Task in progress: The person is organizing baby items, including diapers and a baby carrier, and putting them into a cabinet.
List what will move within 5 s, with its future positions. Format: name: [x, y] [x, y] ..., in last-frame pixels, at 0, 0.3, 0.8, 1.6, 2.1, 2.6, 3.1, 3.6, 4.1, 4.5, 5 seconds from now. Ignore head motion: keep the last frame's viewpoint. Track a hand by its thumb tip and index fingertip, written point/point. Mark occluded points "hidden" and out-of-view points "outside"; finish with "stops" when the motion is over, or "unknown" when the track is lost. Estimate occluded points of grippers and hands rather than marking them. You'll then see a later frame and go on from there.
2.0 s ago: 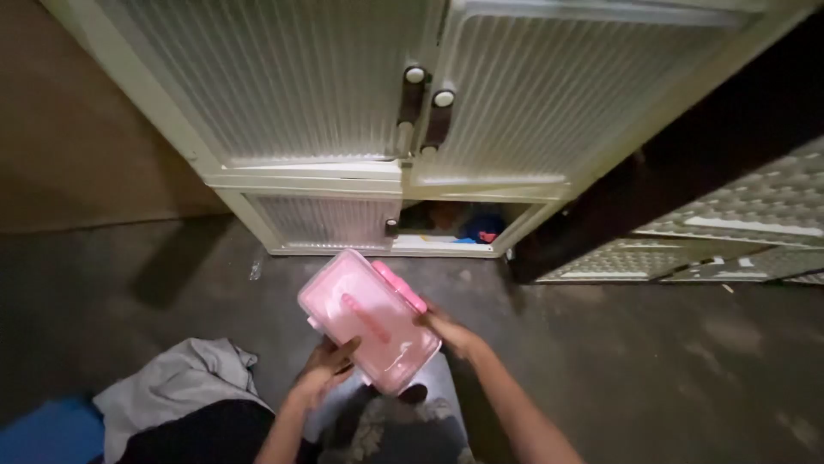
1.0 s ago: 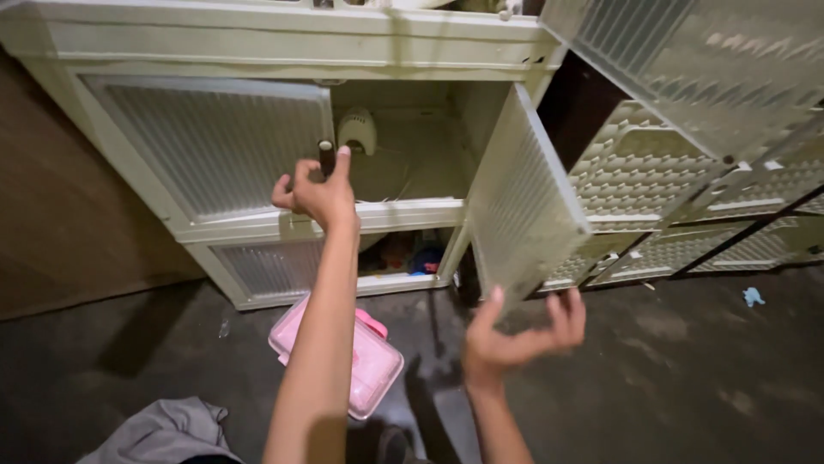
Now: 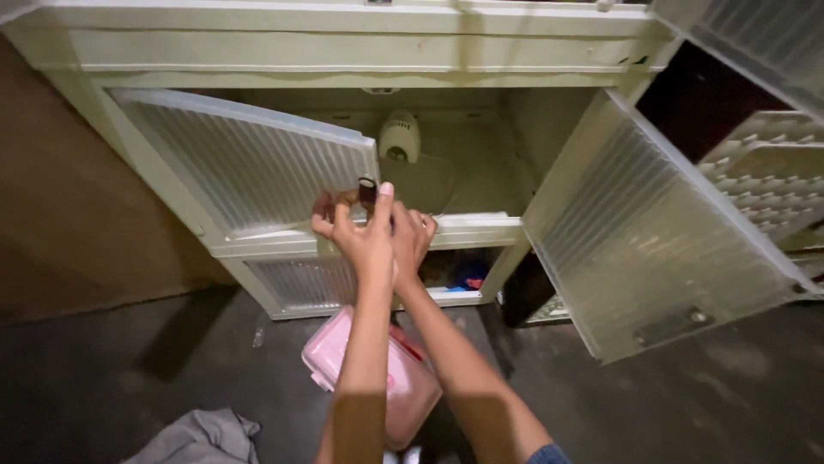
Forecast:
pink plastic box with handle: [381, 376] [381, 376] [381, 376] [360, 375] [362, 372] [375, 371] [347, 373] stops
translucent ribbed cabinet door: [257, 168] [254, 144] [279, 181] [266, 357] [240, 376] stops
left hand: [384, 188]/[363, 192] [403, 184]/[367, 180] [383, 223]/[349, 217] [249, 399]/[255, 392] [325, 389]/[299, 351] [324, 354]/[319, 363] [233, 433]/[229, 430] [272, 323]/[246, 310] [318, 292]/[305, 282] [314, 301]/[302, 283] [319, 275]/[304, 241]
right hand: [378, 218]/[384, 216] [382, 207]/[397, 190] [368, 252]/[382, 221] [367, 371]/[368, 349] [365, 366]/[364, 336] [359, 337]/[358, 334] [277, 337]/[277, 327] [302, 306]/[311, 280] [335, 288]/[346, 274] [344, 289]/[353, 271] [393, 221]/[403, 204]

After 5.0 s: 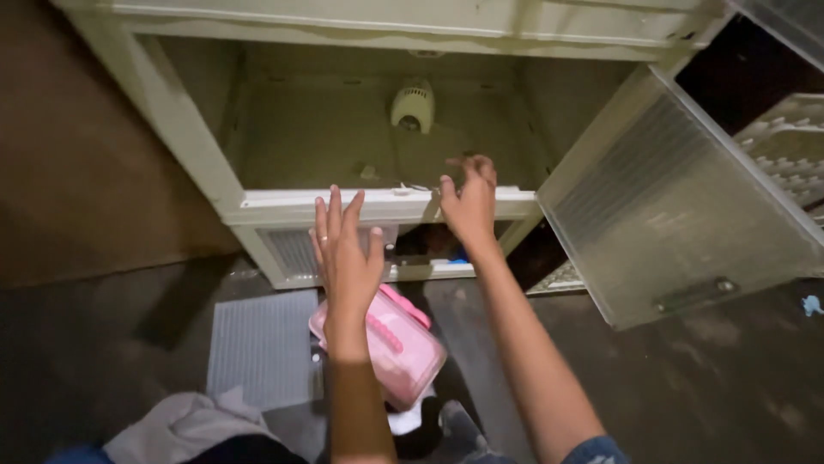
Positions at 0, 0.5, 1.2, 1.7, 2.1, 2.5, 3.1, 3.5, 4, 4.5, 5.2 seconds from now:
small white fan motor with cord: [412, 107] [405, 99] [383, 160] hidden hidden hidden hidden hidden hidden hidden hidden
left hand: [375, 232]/[360, 194] [390, 209]/[370, 185] [405, 251]/[352, 182] unknown
right hand: [447, 178]/[457, 160] [408, 118]/[430, 82] [368, 191]/[408, 113] unknown

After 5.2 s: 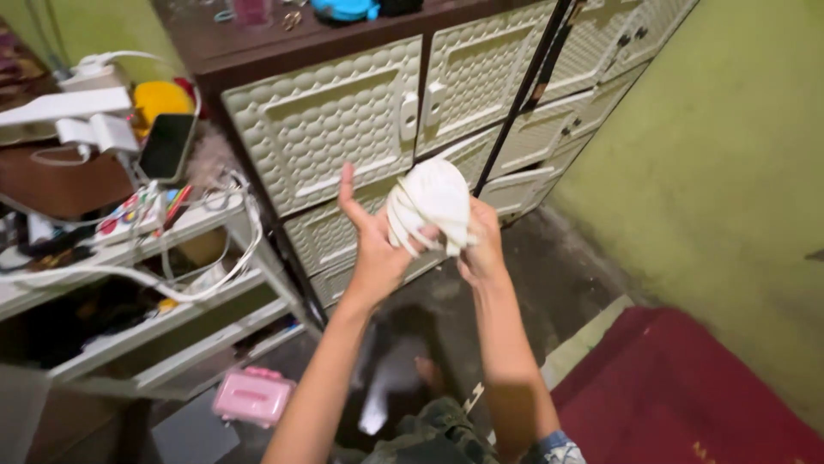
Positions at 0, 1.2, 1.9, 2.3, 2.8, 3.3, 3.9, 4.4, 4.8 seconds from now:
small white fan motor with cord: [431, 206] outside outside outside hidden hidden hidden hidden hidden
maroon and yellow floral cloth: [18, 67] [18, 67] [18, 67] [18, 67] [18, 67] [18, 67] outside outside outside
left hand: [443, 236]/[359, 166] outside outside [359, 161]/[360, 134] [111, 387]/[87, 377] outside outside outside outside
right hand: [451, 205]/[435, 193] outside outside [410, 142]/[414, 124] [163, 312]/[154, 307] outside outside outside outside

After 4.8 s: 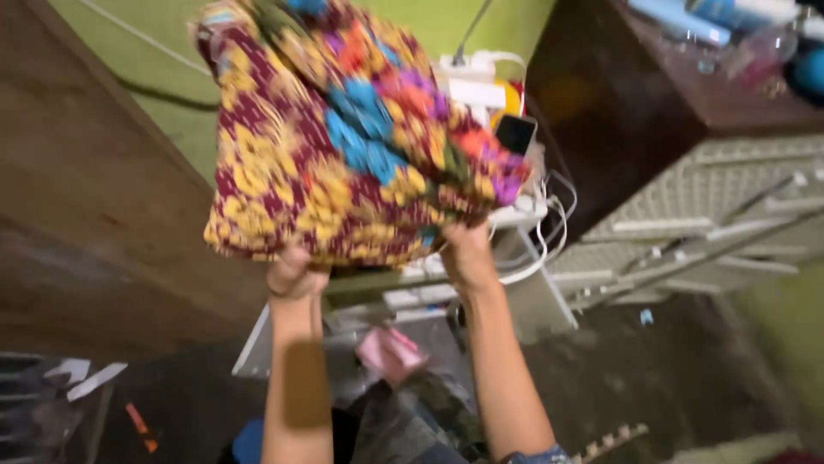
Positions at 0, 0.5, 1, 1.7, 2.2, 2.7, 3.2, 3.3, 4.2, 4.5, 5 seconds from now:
maroon and yellow floral cloth: [348, 142] [378, 325] [381, 325] [396, 303] [383, 284] [380, 288] [391, 317] [391, 317] hidden hidden hidden
left hand: [321, 245]/[323, 204] [346, 359]/[352, 337] [354, 351]/[356, 328] [366, 303]/[363, 292] [370, 303]/[369, 300] [377, 299]/[372, 292] [337, 350]/[329, 345] [322, 383]/[312, 380] outside outside outside
right hand: [444, 225]/[455, 187] [413, 347]/[422, 318] [400, 340]/[403, 287] [403, 299]/[400, 295] [379, 258]/[399, 241] [376, 274]/[380, 258] [359, 328]/[363, 326] [342, 356]/[343, 351] outside outside outside

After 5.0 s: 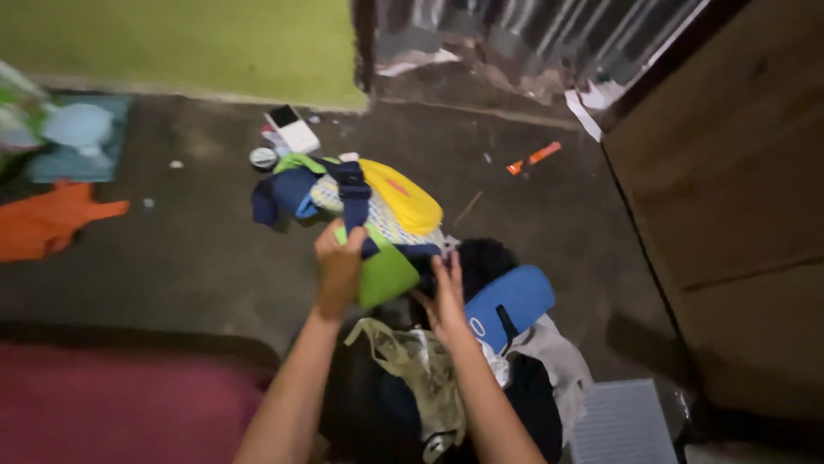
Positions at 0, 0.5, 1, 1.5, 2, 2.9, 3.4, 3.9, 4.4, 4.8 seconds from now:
baby carrier with yellow duck face: [360, 222] [322, 268] hidden hidden outside outside outside outside outside outside
left hand: [362, 229]/[364, 226] [329, 261]/[326, 226] outside outside [64, 451]/[51, 409] [60, 428]/[73, 396] [69, 430]/[64, 399] [66, 439]/[54, 400] [53, 439]/[44, 410] [61, 437]/[44, 410]
right hand: [438, 260]/[451, 250] [455, 273]/[448, 269] [159, 162]/[224, 52] [32, 448]/[20, 427] outside/[69, 425] [76, 454]/[93, 415] outside/[63, 430] outside/[44, 443] outside/[38, 433] outside/[50, 434]

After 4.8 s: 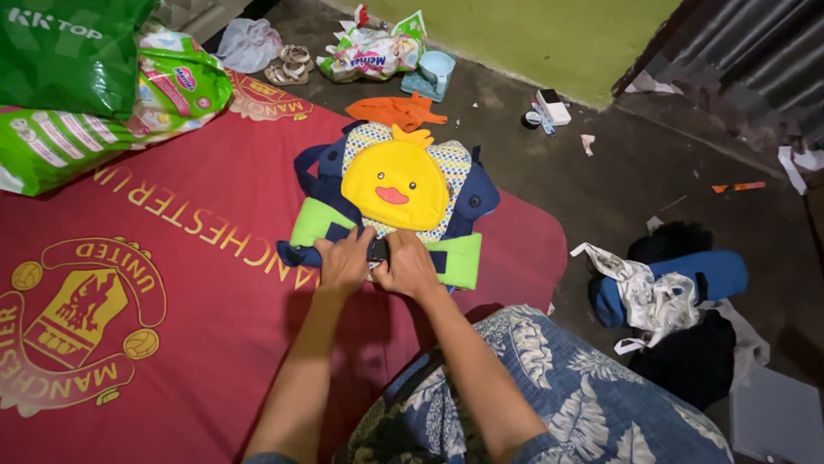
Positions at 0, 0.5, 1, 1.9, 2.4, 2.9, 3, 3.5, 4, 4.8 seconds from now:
baby carrier with yellow duck face: [391, 206] [391, 207] [383, 205] [410, 205] [403, 204] [379, 208] [353, 187] stops
white printed diaper: hidden hidden hidden hidden hidden outside outside outside outside [383, 207]
left hand: [369, 254]/[370, 233] [372, 260]/[368, 235] [361, 249]/[351, 231] [362, 256]/[350, 227] [350, 224]/[360, 236] [200, 248]/[191, 233] [100, 303]/[79, 291] outside outside [270, 211]/[256, 184]
right hand: [381, 263]/[387, 243] [377, 265]/[386, 246] [374, 259]/[380, 235] [387, 256]/[387, 225] [373, 259]/[360, 225] [335, 271]/[330, 213] [260, 272]/[236, 218] outside outside [396, 235]/[401, 210]

